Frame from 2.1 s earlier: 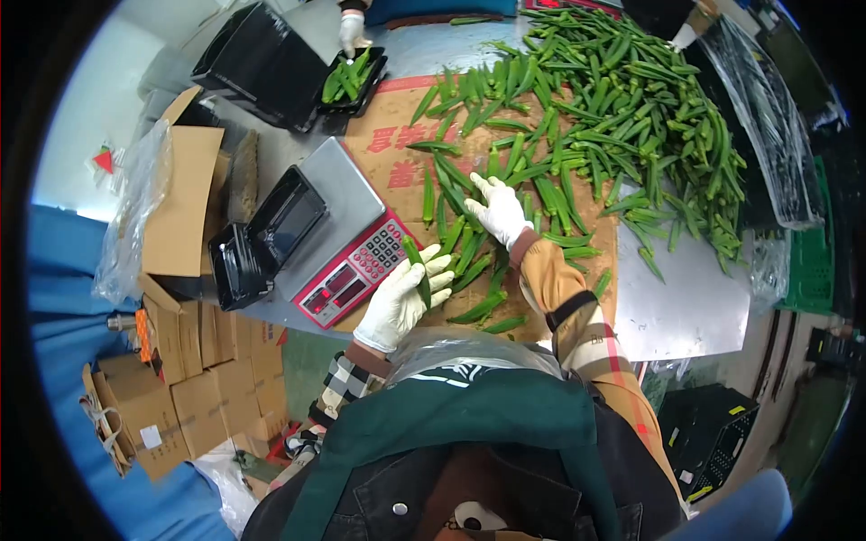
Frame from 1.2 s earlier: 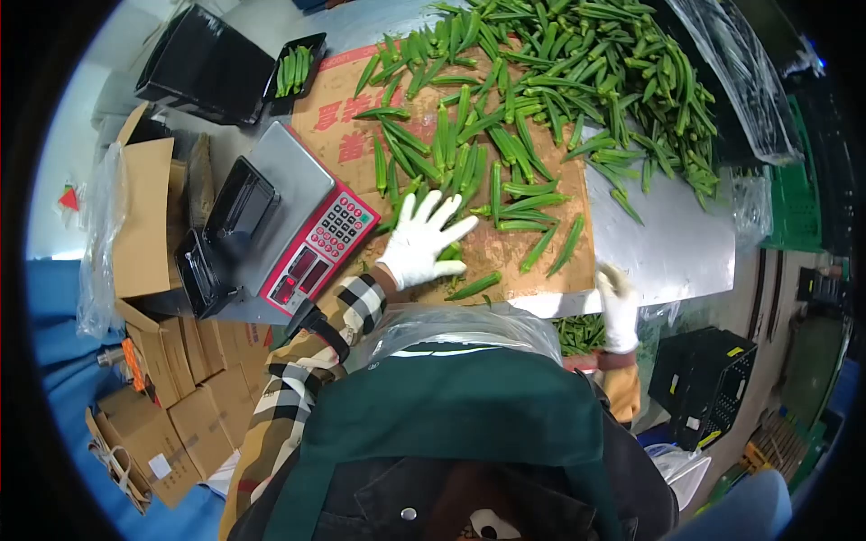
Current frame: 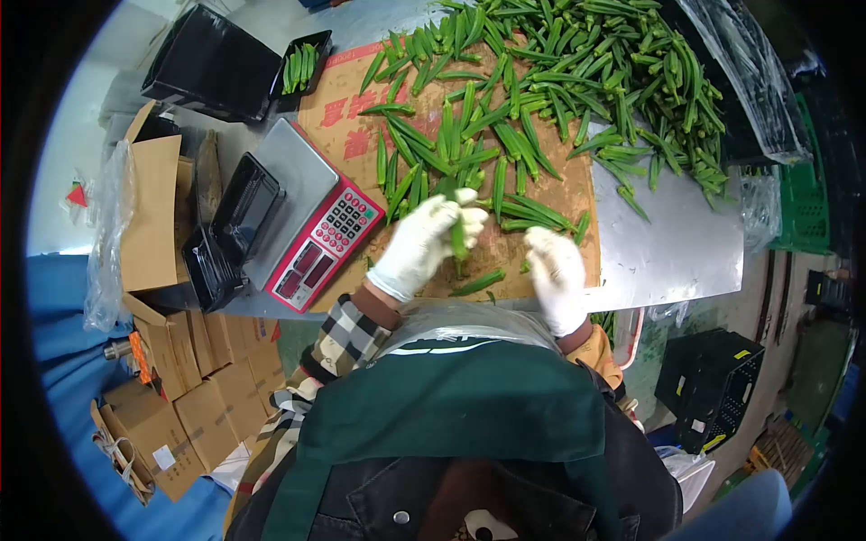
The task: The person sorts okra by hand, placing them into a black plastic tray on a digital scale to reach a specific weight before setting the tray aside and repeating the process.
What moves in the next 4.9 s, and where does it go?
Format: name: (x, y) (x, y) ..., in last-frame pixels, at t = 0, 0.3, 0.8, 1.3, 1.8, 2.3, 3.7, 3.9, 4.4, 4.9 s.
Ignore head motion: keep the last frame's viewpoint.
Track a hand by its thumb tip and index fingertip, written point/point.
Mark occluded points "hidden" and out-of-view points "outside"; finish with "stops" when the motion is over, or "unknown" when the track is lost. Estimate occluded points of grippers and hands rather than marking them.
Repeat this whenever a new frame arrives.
bunch of okra: hidden hidden hidden hidden (440, 221) (466, 254) (391, 187) (384, 192) (430, 176) (436, 206)
bunch of okra: hidden hidden hidden hidden (538, 226) (555, 205) (535, 231) (529, 227) (524, 233) (515, 245)
okra pod: (456, 230) (404, 219) (460, 231) hidden hidden hidden hidden hidden hidden hidden
okra pod: (582, 227) (572, 242) (592, 231) (666, 268) hidden hidden hidden hidden hidden hidden
left hand: (453, 207)/(470, 195) (390, 202)/(411, 187) (461, 208)/(469, 195) (443, 240)/(433, 233) (447, 233)/(436, 223) (470, 272)/(467, 254) (403, 198)/(393, 179) (393, 200)/(384, 183) (431, 194)/(414, 171) (457, 209)/(452, 187)
right hand: (533, 255)/(530, 239) (574, 249)/(592, 231) (589, 245)/(596, 234) (649, 259)/(648, 251) (541, 236)/(547, 218) (550, 217)/(559, 200) (528, 238)/(524, 220) (528, 249)/(540, 221) (513, 251)/(524, 228) (508, 239)/(499, 228)

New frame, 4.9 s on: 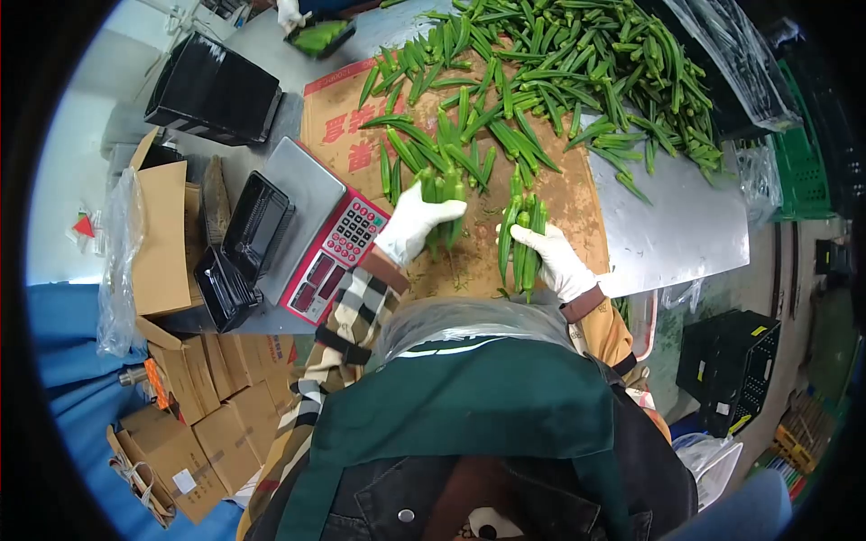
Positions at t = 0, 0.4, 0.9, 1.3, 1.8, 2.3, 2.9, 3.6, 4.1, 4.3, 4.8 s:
bunch of okra: (442, 206) (448, 234) (464, 239) (432, 209) (391, 209) (385, 197) (334, 235) (224, 241) stops
bunch of okra: (522, 235) (499, 238) (486, 240) (467, 207) (428, 201) (463, 195) (413, 215) hidden hidden hidden hidden
okra pod: hidden hidden hidden hidden hidden hidden hidden hidden (237, 259) (237, 259) (229, 235)
left hand: (463, 205)/(456, 186) (422, 201)/(458, 202) (463, 252)/(461, 213) (438, 222)/(433, 188) (396, 217)/(391, 191) (397, 217)/(393, 180) (329, 233)/(360, 191) (192, 213)/(221, 203) (193, 281)/(202, 272) (216, 264)/(214, 256) (233, 252)/(226, 237)
right hand: (515, 230)/(505, 221) (507, 221)/(489, 214) (474, 247)/(477, 215) (442, 229)/(444, 213) (397, 234)/(405, 211) (430, 234)/(447, 204) (394, 240)/(397, 204) (269, 227)/(273, 225) (521, 255)/(515, 252) (482, 250)/(479, 244) (382, 251)/(382, 232)

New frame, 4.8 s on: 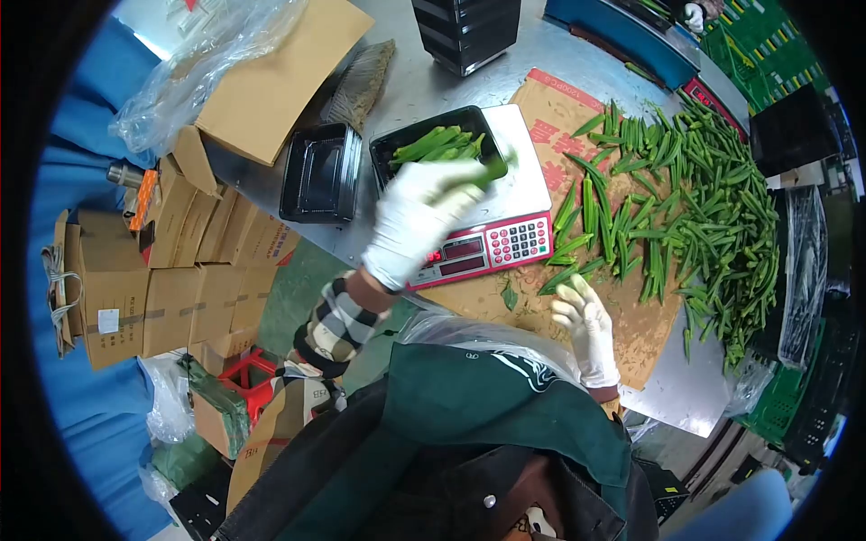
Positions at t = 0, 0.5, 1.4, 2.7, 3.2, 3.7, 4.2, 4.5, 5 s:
black plastic tray: (437, 154) (440, 159) (553, 75) (574, 67) stops
black plastic tray: (321, 173) (321, 173) (321, 173) (365, 138) (444, 167) stops
bunch of okra: (436, 149) (441, 161) (557, 74) (575, 68) stops
bunch of okra: hidden hidden hidden hidden hidden (586, 184) (596, 206) (608, 157) (604, 159)
bunch of okra: hidden hidden hidden hidden hidden (616, 230) (612, 192) (621, 192) (642, 210)
okra pod: (480, 173) (570, 286) (624, 325) hidden hidden hidden hidden hidden hidden
left hand: (470, 194)/(472, 170) (393, 163)/(365, 141) (534, 72)/(529, 77) (394, 162)/(389, 154) (590, 201)/(584, 182) (582, 194)/(582, 180) (591, 200)/(592, 195) (602, 167)/(595, 154) (600, 174)/(599, 161)
right hand: (586, 302)/(575, 278) (600, 279)/(582, 273) (622, 327)/(626, 312) (610, 316)/(620, 303) (619, 251)/(632, 240) (603, 245)/(614, 236) (614, 209)/(620, 206) (617, 212)/(631, 203) (647, 232)/(656, 221)

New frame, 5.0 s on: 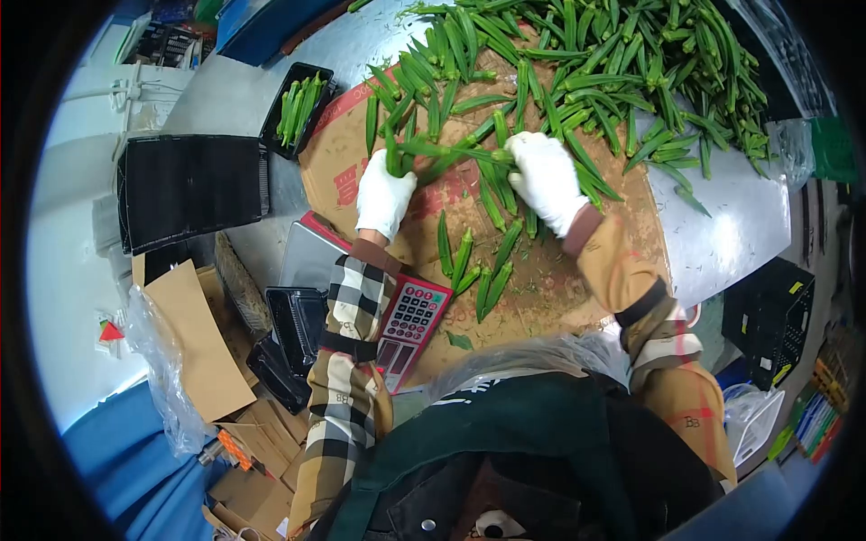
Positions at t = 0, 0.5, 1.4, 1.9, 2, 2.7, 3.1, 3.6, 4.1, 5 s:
bunch of okra: (401, 154) (462, 143) (498, 181) (413, 243) (409, 248) (481, 310) (346, 405) (295, 364) (268, 402) (268, 402)
bunch of okra: (484, 160) (498, 161) (504, 126) (460, 159) (469, 153) (502, 260) hidden hidden hidden hidden
left hand: (412, 174)/(400, 159) (451, 162)/(444, 144) (486, 195)/(482, 175) (423, 231)/(422, 196) (423, 238)/(422, 201) (458, 277)/(487, 252) (304, 385)/(348, 295) (284, 347)/(258, 326) (486, 298)/(473, 272) (312, 354)/(277, 349)
right hand: (515, 173)/(510, 151) (500, 186)/(509, 162) (522, 130)/(523, 118) (473, 181)/(481, 153) (475, 180)/(483, 148) (507, 291)/(508, 231) (460, 387)/(426, 323) (520, 293)/(513, 268) (521, 293)/(508, 278) (523, 290)/(503, 276)

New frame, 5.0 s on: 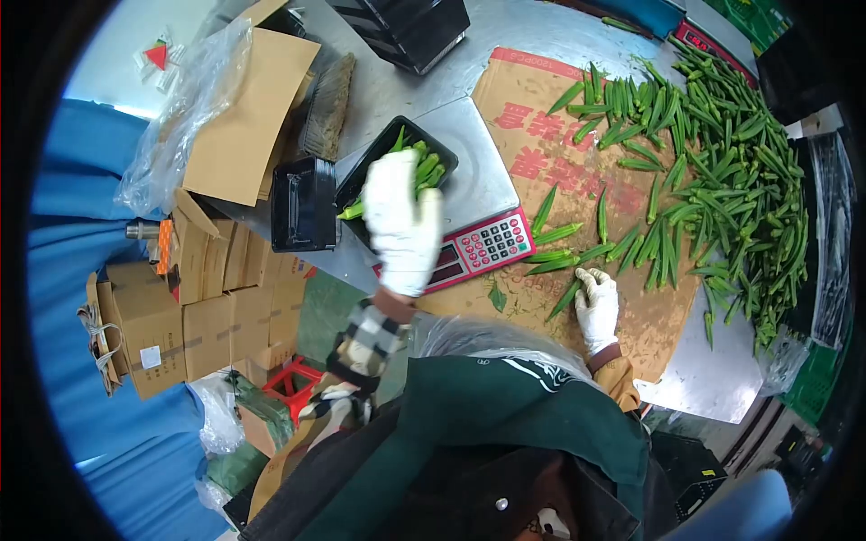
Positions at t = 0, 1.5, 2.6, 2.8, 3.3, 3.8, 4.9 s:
black plastic tray: (396, 183) (474, 104) (548, 28) stops
black plastic tray: (303, 204) (303, 204) hidden hidden hidden (416, 180) (398, 197)
bunch of okra: (409, 172) (480, 102) (547, 28) stops
left hand: (427, 192)/(412, 157) (438, 131)/(438, 130) (482, 216)/(484, 198) (504, 219)/(503, 199) (483, 228)/(478, 201) (482, 232)/(476, 200) (510, 205)/(508, 200)
right hand: (584, 293)/(581, 271) (587, 283)/(586, 271) (552, 292)/(551, 288) (559, 293)/(561, 291) (566, 300)/(566, 295) (565, 300)/(566, 288) (631, 254)/(657, 239)

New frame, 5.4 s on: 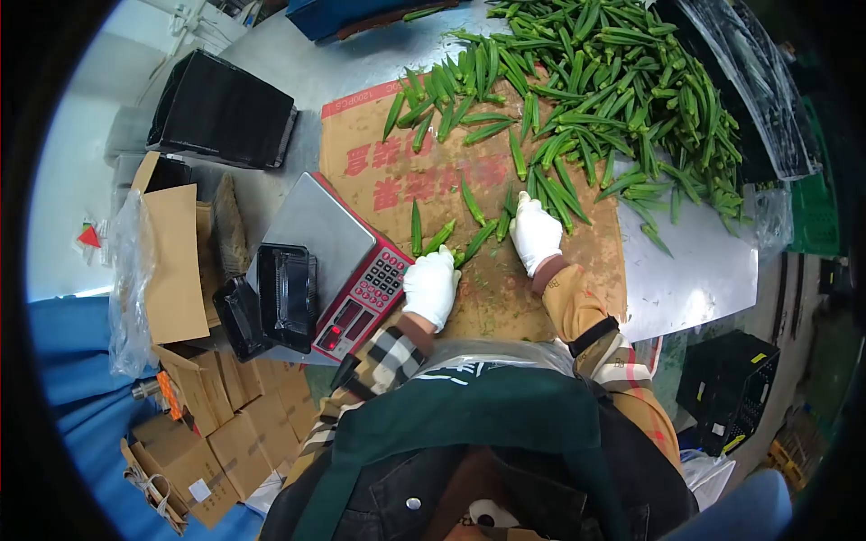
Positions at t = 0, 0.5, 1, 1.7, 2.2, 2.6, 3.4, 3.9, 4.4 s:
bunch of okra: (448, 257) (443, 230) (413, 190) (488, 223) (496, 231) (491, 207) (514, 221) (517, 216) (490, 242)
bunch of okra: hidden hidden hidden (519, 206) (553, 194) (522, 228) (555, 202) (572, 228) (510, 244)
left hand: (454, 271)/(444, 255) (435, 239)/(433, 227) (415, 201)/(403, 189) (477, 208)/(484, 202) (489, 233)/(482, 212) (485, 214)/(483, 193) (498, 216)/(510, 204) (501, 217)/(505, 204) (512, 265)/(499, 226)
right hand: (520, 218)/(524, 197) (529, 215)/(541, 196) (530, 206)/(538, 189) (524, 227)/(531, 210) (554, 212)/(567, 194) (533, 248)/(542, 225) (556, 222)/(574, 208) (570, 246)/(575, 233) (493, 280)/(514, 232)

